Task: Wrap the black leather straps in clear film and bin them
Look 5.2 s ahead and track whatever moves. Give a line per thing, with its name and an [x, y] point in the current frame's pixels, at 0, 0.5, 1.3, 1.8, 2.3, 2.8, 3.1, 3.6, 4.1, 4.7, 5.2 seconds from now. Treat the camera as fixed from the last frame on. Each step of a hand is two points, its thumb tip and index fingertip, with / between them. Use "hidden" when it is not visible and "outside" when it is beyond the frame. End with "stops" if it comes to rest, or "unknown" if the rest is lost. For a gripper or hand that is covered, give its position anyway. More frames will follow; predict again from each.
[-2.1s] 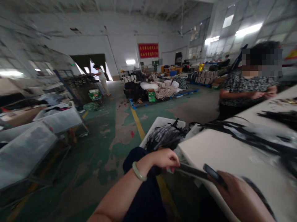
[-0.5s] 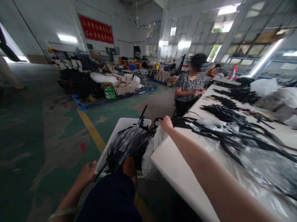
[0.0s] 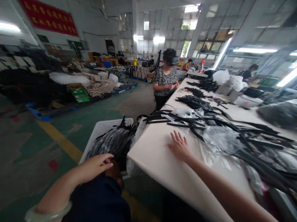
clear film sleeve: hidden [186, 138] [164, 160] [142, 172] [160, 153] [145, 168] [144, 170] [144, 179] [146, 184] [146, 187] [153, 192]
black leather strap: hidden hidden hidden hidden [196, 131] [190, 128] [193, 134] [190, 150] [198, 156] [195, 158] [194, 156]
left hand: [113, 164]/[115, 158] [160, 155]/[161, 153] [143, 162]/[143, 163] [116, 156]/[115, 153] [160, 158]/[158, 156] [150, 153]/[149, 156] [148, 151]/[150, 152] [156, 157]/[155, 161] [157, 158]/[157, 167] [161, 171]/[160, 172] [161, 179]/[160, 179]
right hand: [170, 142]/[173, 132] [181, 144]/[183, 137] [186, 159]/[184, 157] [191, 173]/[190, 176] [164, 154]/[167, 155] [170, 127]/[170, 125] [171, 133]/[171, 132] [173, 173]/[172, 171] [168, 167]/[172, 173] [167, 175]/[168, 175] [173, 176]/[175, 174]

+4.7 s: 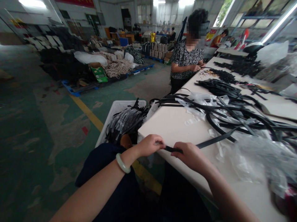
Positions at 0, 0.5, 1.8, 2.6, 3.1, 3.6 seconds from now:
clear film sleeve: [151, 159] [157, 164] [153, 162] [158, 168] [154, 158] [152, 161]
black leather strap: [207, 144] [205, 142] [186, 141] [201, 133] [203, 132] [187, 146]
left hand: [166, 149]/[165, 149] [166, 155]/[164, 156] [165, 157]/[167, 155] [167, 152]/[168, 153] [165, 151]/[167, 145] [164, 150]/[169, 142]
right hand: [171, 154]/[173, 154] [177, 155]/[180, 155] [183, 140]/[177, 139] [191, 135]/[188, 133] [199, 131]/[193, 130] [181, 145]/[177, 137]

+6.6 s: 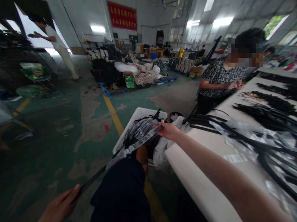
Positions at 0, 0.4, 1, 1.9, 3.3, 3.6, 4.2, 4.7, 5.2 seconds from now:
clear film sleeve: [132, 147] [144, 133] hidden hidden hidden hidden hidden hidden hidden
black leather strap: [125, 152] [143, 134] hidden hidden hidden hidden hidden hidden hidden
clear film sleeve: hidden hidden [237, 218] [218, 192] [211, 196] [211, 198] [209, 195] [208, 209] [206, 205]
black leather strap: hidden hidden outside [287, 170] outside outside outside outside outside
right hand: [162, 119]/[157, 123] [187, 126]/[191, 119] outside outside outside outside outside outside/[260, 198] [259, 221]/[242, 206]

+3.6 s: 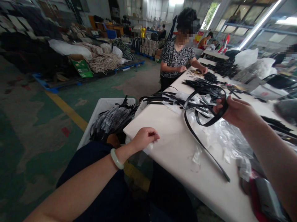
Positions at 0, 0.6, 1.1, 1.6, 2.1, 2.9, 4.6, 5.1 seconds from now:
clear film sleeve: [147, 150] [146, 149] [145, 157] [144, 156] [143, 159] [153, 163] [148, 191] [150, 190]
black leather strap: [218, 105] [171, 171] [183, 162] [199, 148] [196, 146] [201, 160] [167, 175] [182, 162]
left hand: [160, 137]/[158, 140] [153, 134]/[151, 136] [160, 149]/[160, 150] [153, 147]/[153, 149] [152, 152]/[153, 154] [167, 160]/[162, 164] [162, 175]/[159, 181] [166, 206]/[173, 191]
right hand: [228, 98]/[215, 97] [161, 172]/[164, 184] [178, 153]/[177, 138] [169, 150]/[166, 147] [162, 157]/[166, 162] [178, 165]/[183, 163] [196, 167]/[180, 158] unknown

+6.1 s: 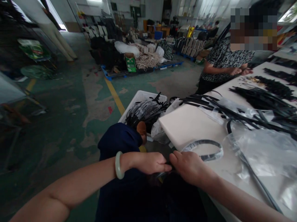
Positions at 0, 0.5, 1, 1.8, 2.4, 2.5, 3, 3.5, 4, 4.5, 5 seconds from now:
clear film sleeve: [204, 144] [127, 118] [140, 105] hidden hidden hidden hidden hidden hidden hidden hidden
black leather strap: [207, 143] [120, 118] [138, 106] hidden hidden hidden hidden hidden hidden hidden hidden
clear film sleeve: hidden hidden hidden [216, 160] [186, 134] [179, 128] [162, 113] [161, 128] [163, 130] [162, 131] [163, 134]
black leather strap: [232, 134] [232, 134] [232, 134] [232, 134] [232, 134] [210, 131] [226, 149] [241, 145] [216, 129] [216, 126] [208, 126]
left hand: [173, 171]/[158, 172] [78, 137]/[77, 144] [129, 108]/[126, 110] [205, 175]/[227, 167] unknown
right hand: [178, 164]/[178, 163] [165, 102]/[157, 106] [183, 101]/[190, 95] [207, 166]/[197, 164] [211, 165]/[220, 155] [220, 167]/[227, 155] [236, 173]/[231, 176] [217, 140]/[212, 137] [194, 125]/[191, 124] [193, 124]/[191, 122] [188, 126]/[186, 123]

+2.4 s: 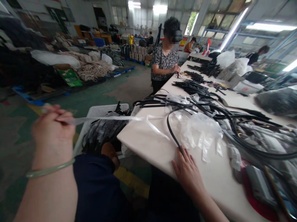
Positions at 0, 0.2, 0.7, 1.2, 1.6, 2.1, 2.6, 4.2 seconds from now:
clear film sleeve: [137, 153] [128, 150] [104, 141] [109, 160] [111, 161] [111, 163] [115, 165] hidden
black leather strap: [169, 126] [170, 127] [178, 140] [179, 136] [160, 129] [159, 126] [155, 128] hidden
right hand: [174, 163]/[178, 149] [180, 161]/[181, 147] [189, 164]/[187, 168] [164, 145]/[162, 142] [139, 142]/[140, 138] [138, 142]/[138, 138] [135, 144]/[136, 140] unknown

